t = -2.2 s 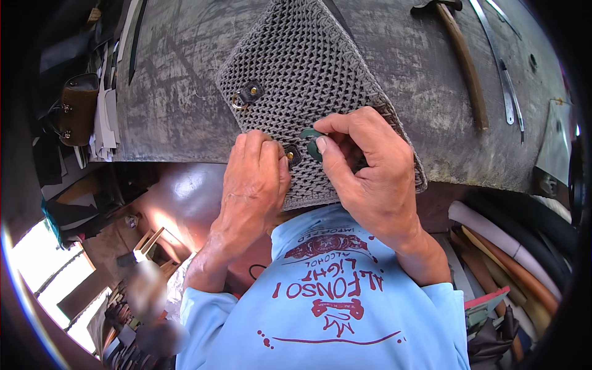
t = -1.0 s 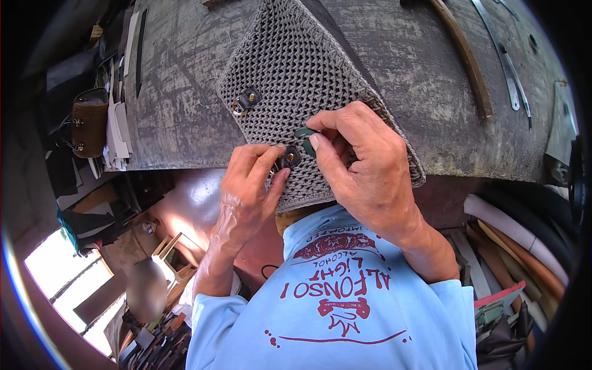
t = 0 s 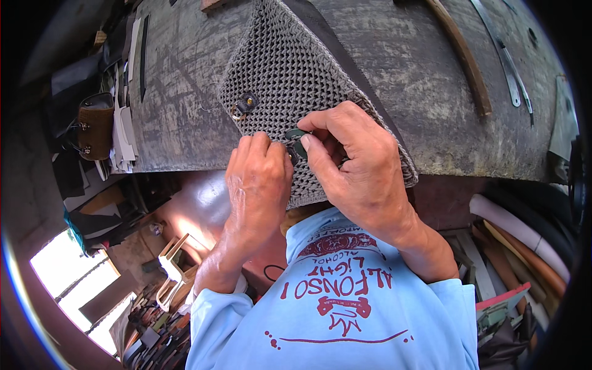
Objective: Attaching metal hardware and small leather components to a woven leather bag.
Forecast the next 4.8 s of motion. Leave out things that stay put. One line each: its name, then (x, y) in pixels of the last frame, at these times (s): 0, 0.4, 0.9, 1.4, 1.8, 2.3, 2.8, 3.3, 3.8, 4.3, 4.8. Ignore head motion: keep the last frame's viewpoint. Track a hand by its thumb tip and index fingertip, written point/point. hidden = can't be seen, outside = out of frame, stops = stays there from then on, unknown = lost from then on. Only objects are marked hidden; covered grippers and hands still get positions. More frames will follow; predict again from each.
gray woven bag: (303, 104) (305, 106) (308, 109) (310, 109) (310, 109) (310, 109) (308, 105) (322, 109) (316, 106) (314, 129) (308, 128)
green round notched thread cutter: (299, 142) (301, 143) (293, 157) (292, 161) (291, 161) (291, 163) (301, 141) (440, 161) (498, 176) (530, 169) (353, 169)
left hand: (283, 158)/(280, 160) (279, 162)/(276, 157) (280, 166)/(276, 160) (282, 171)/(279, 163) (284, 170)/(280, 163) (281, 168)/(280, 163) (294, 181)/(289, 161) (246, 145)/(248, 137) (253, 134)/(252, 127) (271, 164)/(243, 148) (280, 138)/(273, 135)
right hand: (313, 139)/(307, 124) (316, 140)/(311, 125) (309, 151)/(305, 141) (305, 158)/(303, 151) (303, 158)/(301, 153) (303, 158)/(302, 153) (315, 136)/(310, 125) (504, 193)/(507, 186) (506, 176)/(507, 171) (538, 169)/(538, 155) (369, 168)/(364, 149)

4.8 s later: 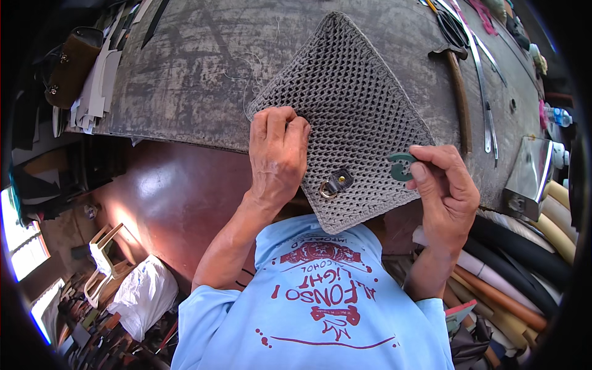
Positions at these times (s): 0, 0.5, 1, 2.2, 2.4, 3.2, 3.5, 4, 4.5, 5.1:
gray woven bag: (348, 127) (342, 113) stops
green round notched thread cutter: (401, 166) (343, 137) (333, 137) (314, 140) (309, 140) (305, 144) (305, 144) (314, 134) (297, 129) (296, 128)
left hand: (306, 130)/(305, 124) (252, 188)/(248, 187) (293, 147)/(292, 124) (289, 156)/(284, 149) (294, 157)/(289, 149) (297, 154)/(289, 151) (297, 154)/(290, 150) (276, 135)/(282, 113) (282, 139)/(280, 126) (283, 137)/(282, 123)
right hand: (414, 168)/(417, 153) (358, 136)/(357, 123) (345, 139)/(345, 125) (324, 147)/(325, 131) (320, 145)/(321, 131) (318, 151)/(319, 137) (318, 151)/(319, 137) (327, 138)/(327, 122) (310, 132)/(311, 117) (310, 130)/(309, 116)

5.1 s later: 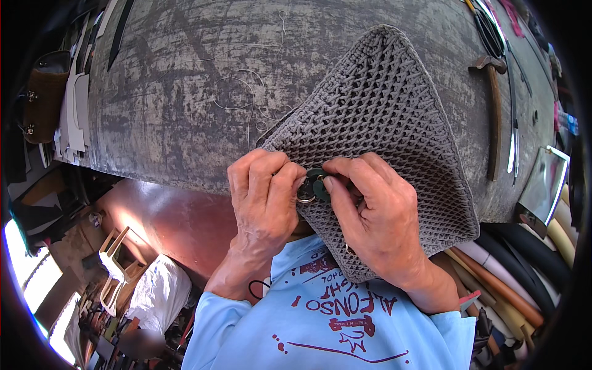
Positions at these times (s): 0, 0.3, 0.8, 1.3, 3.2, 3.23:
gray woven bag: (375, 159) (373, 159) (367, 165) (380, 177) (389, 165) (389, 165)
green round notched thread cutter: (318, 183) (320, 184) (443, 191) (468, 168) (472, 162) (471, 162)
left hand: (299, 179)/(298, 168) (270, 177)/(268, 180) (282, 190)/(254, 162) (275, 194)/(266, 166) (316, 175)/(302, 139) (317, 175)/(303, 139)
right hand: (336, 184)/(335, 168) (339, 180)/(335, 166) (454, 198)/(461, 181) (480, 174)/(484, 156) (483, 167)/(487, 152) (483, 168)/(487, 151)

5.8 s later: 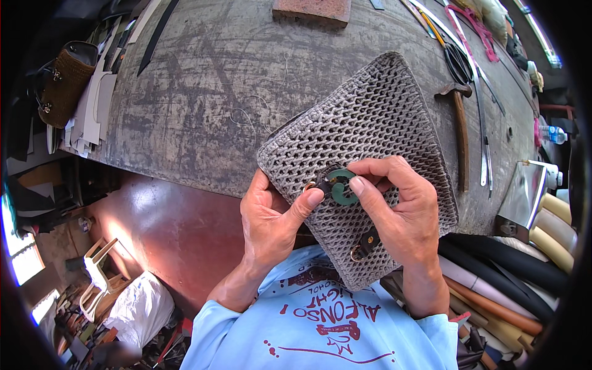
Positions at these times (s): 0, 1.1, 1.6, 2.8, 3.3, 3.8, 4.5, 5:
green round notched thread cutter: (342, 186) (368, 179) (369, 179) (427, 174) (366, 184) (335, 169) (315, 166) (311, 168)
left hand: (321, 191)/(300, 154) (312, 193)/(305, 162) (322, 192)/(310, 161) (280, 180)/(271, 162) (266, 169)/(266, 164) (283, 155)/(275, 142) (241, 174)/(249, 173) (240, 180)/(231, 159)
right hand: (357, 185)/(357, 172) (379, 179)/(377, 163) (381, 176)/(379, 161) (438, 179)/(445, 159) (379, 184)/(380, 167) (346, 168)/(345, 152) (325, 162)/(324, 146) (321, 163)/(319, 150)

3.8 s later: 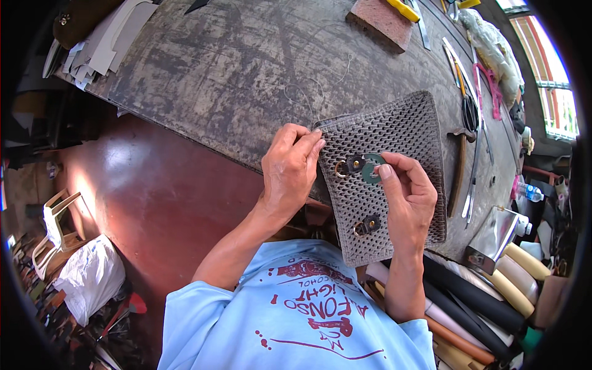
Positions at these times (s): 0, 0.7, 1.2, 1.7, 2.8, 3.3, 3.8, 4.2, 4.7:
green round notched thread cutter: (373, 168) (357, 161) stops
left hand: (321, 143)/(320, 129) (288, 148)/(294, 149) (272, 156)/(276, 130) (306, 157)/(312, 148) (309, 151)/(306, 150) (301, 158)/(302, 152) (291, 159)/(293, 154) (304, 156)/(304, 151) (302, 160)/(304, 153)
right hand: (384, 170)/(384, 157) (369, 159)/(368, 146) (364, 160)/(363, 148) (366, 154)/(365, 145) (365, 157)/(362, 147) (362, 162)/(361, 150) (366, 159)/(363, 148) stops

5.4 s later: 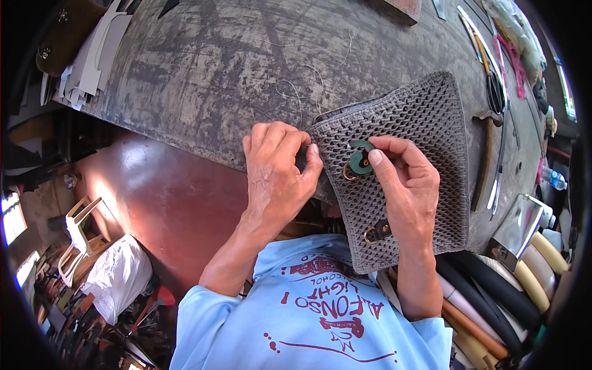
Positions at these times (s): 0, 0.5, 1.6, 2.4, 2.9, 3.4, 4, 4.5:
gray woven bag: (395, 169) (395, 169) (395, 169) (395, 169) (395, 169) (395, 169) (395, 169) (403, 181)
green round notched thread cutter: (362, 157) (335, 153) (325, 155) (325, 156) (329, 161) (350, 165) (432, 227) (454, 247)
left hand: (312, 151)/(308, 143) (309, 154)/(307, 150) (313, 157)/(310, 153) (311, 160)/(311, 156) (311, 164)/(311, 159) (283, 171)/(281, 173) (262, 155)/(263, 126) (300, 145)/(303, 127)
right hand: (375, 155)/(372, 142) (348, 153)/(348, 139) (338, 155)/(337, 140) (338, 154)/(337, 141) (342, 160)/(343, 147) (364, 166)/(365, 151) (463, 263)/(466, 260) (460, 245)/(462, 244)

